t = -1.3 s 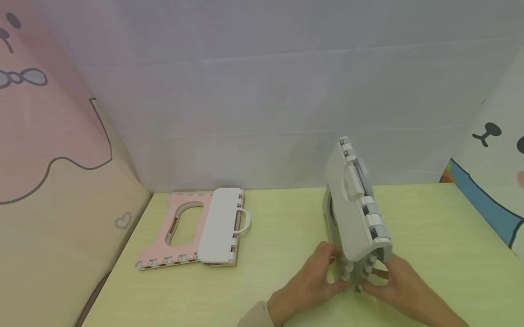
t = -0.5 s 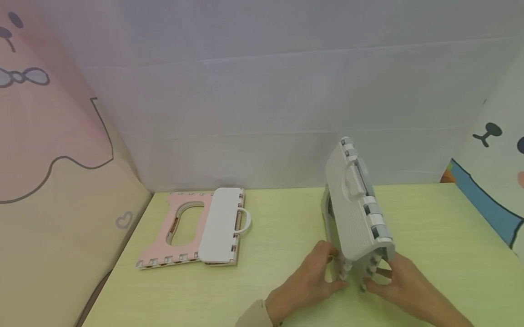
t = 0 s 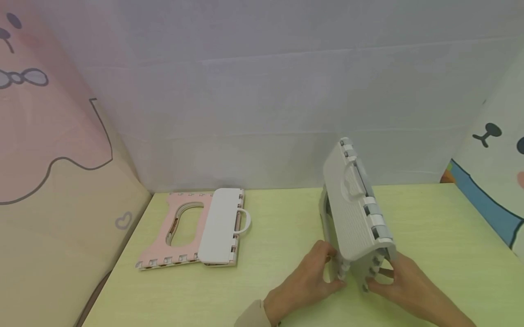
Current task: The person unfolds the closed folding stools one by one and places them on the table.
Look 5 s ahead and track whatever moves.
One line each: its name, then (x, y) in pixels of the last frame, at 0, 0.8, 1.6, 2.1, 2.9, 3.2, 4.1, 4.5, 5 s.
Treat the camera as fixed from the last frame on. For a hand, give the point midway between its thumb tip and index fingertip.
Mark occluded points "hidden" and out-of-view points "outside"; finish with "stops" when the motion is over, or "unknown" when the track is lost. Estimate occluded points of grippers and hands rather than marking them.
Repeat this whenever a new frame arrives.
left hand: (340, 269) (337, 270) (336, 268) (333, 268) (331, 268) (331, 267) (328, 266) stops
right hand: (363, 261) (366, 262) (368, 263) (371, 262) (375, 262) (377, 261) (381, 262) stops

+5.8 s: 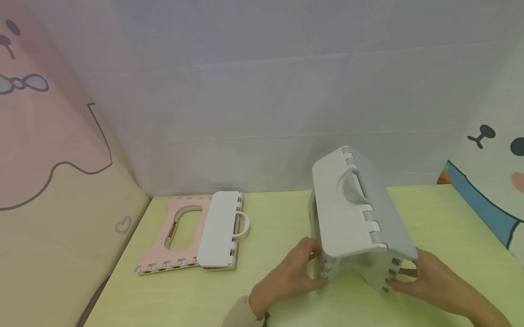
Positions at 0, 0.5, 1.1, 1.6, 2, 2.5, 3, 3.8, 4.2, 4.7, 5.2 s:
left hand: (323, 268) (322, 267) (321, 267) (321, 266) (321, 265) (322, 266) (321, 265) (311, 251) (306, 241) (302, 227) (308, 222)
right hand: (383, 265) (383, 265) (385, 264) (385, 264) (385, 264) (386, 262) (389, 262) (398, 251) (404, 246) (408, 234) (415, 223)

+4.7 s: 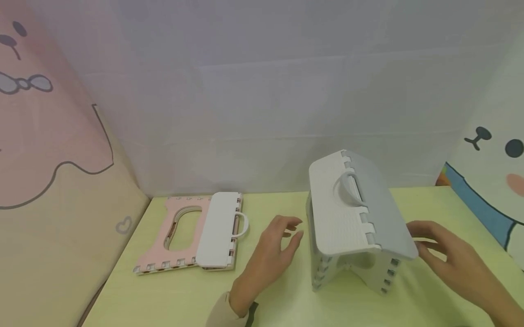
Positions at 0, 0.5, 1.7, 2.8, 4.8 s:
left hand: (300, 229) (305, 224) (331, 233) (339, 243) (338, 242)
right hand: (405, 236) (411, 225) (395, 232) (392, 238) (393, 239)

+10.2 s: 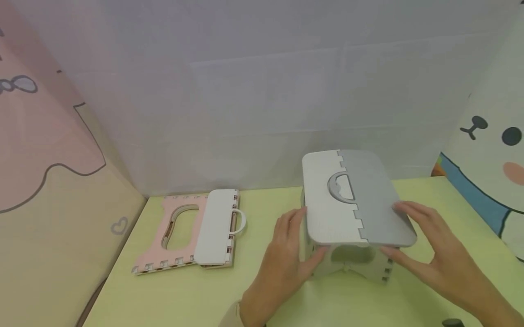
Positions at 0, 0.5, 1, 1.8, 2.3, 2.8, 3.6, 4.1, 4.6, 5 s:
gray and white folding stool: (354, 213) (353, 213) (354, 214) (356, 213) (364, 212) (370, 210) (381, 208) (387, 206) (393, 205) (396, 203)
left hand: (316, 229) (313, 237) (317, 248) (320, 248) (328, 246) (334, 243) (347, 239) (353, 238) (359, 236) (363, 235)
right hand: (390, 231) (385, 235) (381, 238) (384, 241) (391, 242) (399, 244) (412, 241) (418, 239) (426, 237) (429, 235)

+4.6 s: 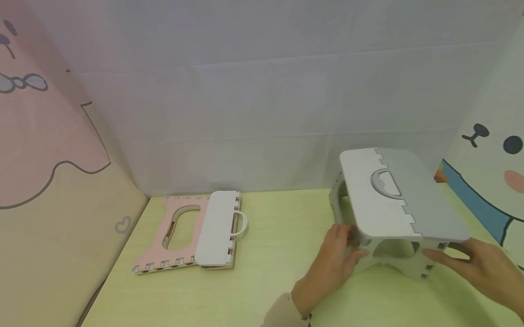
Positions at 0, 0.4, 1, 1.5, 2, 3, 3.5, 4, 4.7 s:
gray and white folding stool: (395, 210) (398, 208) (405, 208) (411, 207) (414, 206) (419, 206) (420, 206) stops
left hand: (361, 240) (365, 239) (372, 238) (378, 238) (382, 237) (387, 237) stops
right hand: (428, 243) (431, 241) (437, 238) (441, 233) (445, 230) (452, 231) (456, 228) stops

